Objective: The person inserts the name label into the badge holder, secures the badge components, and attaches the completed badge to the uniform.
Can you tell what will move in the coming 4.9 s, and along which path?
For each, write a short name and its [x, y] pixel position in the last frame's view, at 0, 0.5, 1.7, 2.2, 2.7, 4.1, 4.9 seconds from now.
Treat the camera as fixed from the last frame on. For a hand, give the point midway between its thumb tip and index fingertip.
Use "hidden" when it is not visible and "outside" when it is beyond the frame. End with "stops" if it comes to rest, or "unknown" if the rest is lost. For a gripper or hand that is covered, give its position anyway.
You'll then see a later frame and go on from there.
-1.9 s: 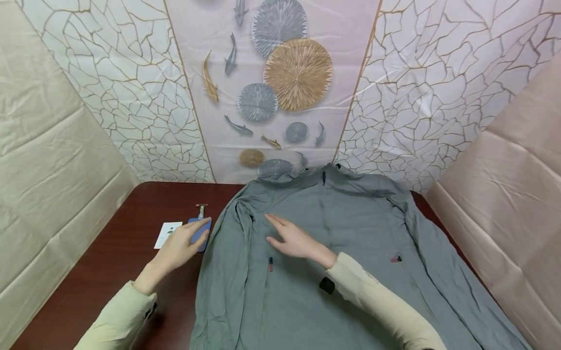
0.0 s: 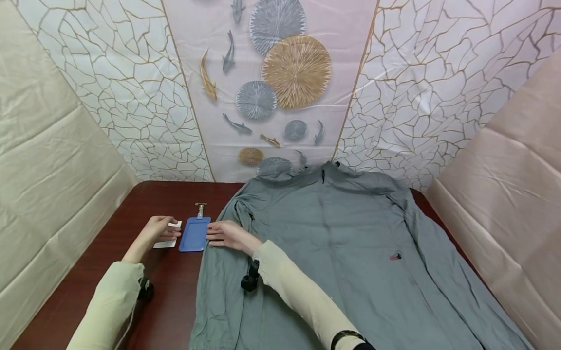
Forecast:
blue badge holder: [195, 234] [195, 234] [193, 234] [195, 234] [197, 231] [219, 223] [239, 232]
metal badge clip with clear strap: [201, 209] [201, 209] [202, 212] [201, 211] [200, 211] [216, 198] [235, 206]
left hand: [182, 220] [184, 218] [186, 218] [189, 218] [192, 214] [214, 205] [232, 209]
right hand: [216, 225] [217, 221] [217, 220] [220, 218] [223, 216] [246, 203] [265, 209]

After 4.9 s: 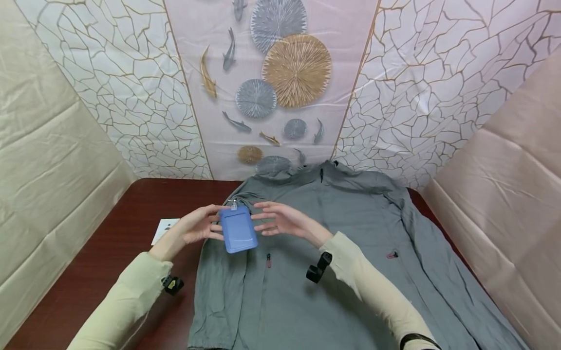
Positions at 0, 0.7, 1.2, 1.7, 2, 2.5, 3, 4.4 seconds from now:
blue badge holder: [238, 229] [259, 239] [272, 245] [280, 254] [282, 254] [282, 256] [289, 261] [292, 253]
metal badge clip with clear strap: [234, 204] [258, 210] [273, 214] [278, 219] [279, 218] [276, 218] [272, 224] [265, 231]
left hand: [232, 207] [255, 214] [269, 219] [277, 227] [280, 227] [277, 226] [271, 218] [267, 226]
right hand: [265, 207] [281, 213] [289, 215] [290, 218] [289, 218] [286, 220] [286, 225] [291, 226]

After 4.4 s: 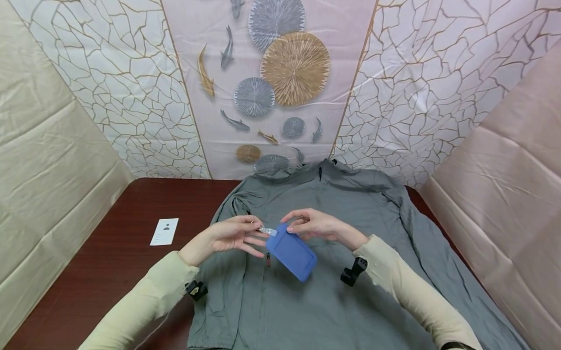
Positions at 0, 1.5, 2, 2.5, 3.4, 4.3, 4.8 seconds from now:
blue badge holder: [292, 252] [302, 243] [302, 243] [299, 239] [291, 224] [287, 220] [288, 220]
metal badge clip with clear strap: [265, 230] [269, 260] [270, 261] [269, 257] [269, 245] [275, 245] [275, 244]
left hand: [267, 225] [283, 254] [284, 252] [282, 242] [282, 232] [283, 229] [288, 231]
right hand: [290, 225] [303, 218] [303, 218] [305, 213] [307, 214] [286, 233] [285, 235]

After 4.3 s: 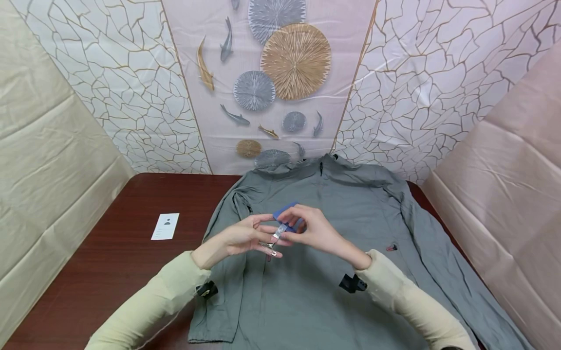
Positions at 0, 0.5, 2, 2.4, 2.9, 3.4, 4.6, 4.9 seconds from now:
right hand: [286, 229] [285, 231] [283, 229] [283, 229] [283, 227] [283, 227] [284, 220] [286, 213]

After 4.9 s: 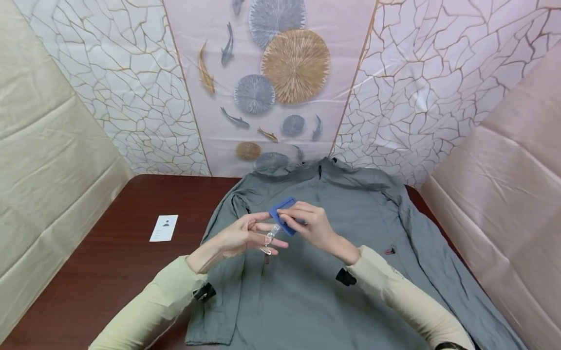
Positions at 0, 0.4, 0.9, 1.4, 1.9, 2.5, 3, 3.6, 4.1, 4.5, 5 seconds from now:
blue badge holder: [285, 214] [285, 221] [289, 232] [302, 245] [301, 253] [299, 256] [297, 257] [295, 257] [302, 259] [315, 265] [318, 274]
metal badge clip with clear strap: [269, 239] [263, 241] [264, 246] [265, 245] [265, 236] [271, 216] [276, 209] [264, 206] [249, 212] [243, 228] [256, 251]
left hand: [283, 225] [277, 226] [278, 235] [280, 236] [279, 224] [279, 219] [283, 215] [271, 212] [256, 218] [249, 232] [260, 254]
right hand: [285, 215] [286, 218] [285, 219] [293, 231] [295, 236] [294, 234] [293, 233] [293, 232] [302, 234] [314, 241] [319, 250]

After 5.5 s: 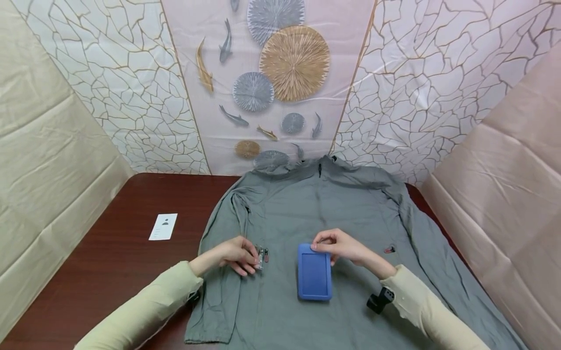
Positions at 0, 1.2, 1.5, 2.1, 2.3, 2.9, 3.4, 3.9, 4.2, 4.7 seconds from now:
blue badge holder: [315, 272] [308, 269] [305, 266] [295, 260] [290, 256] [285, 252] [284, 252] [290, 254] stops
left hand: [264, 262] [265, 253] [272, 251] [287, 245] [287, 241] [284, 249] [278, 253] [276, 254] [276, 254] [274, 249]
right hand: [318, 248] [313, 245] [311, 243] [302, 236] [301, 232] [300, 228] [303, 230] [309, 230] [307, 228] [307, 221]

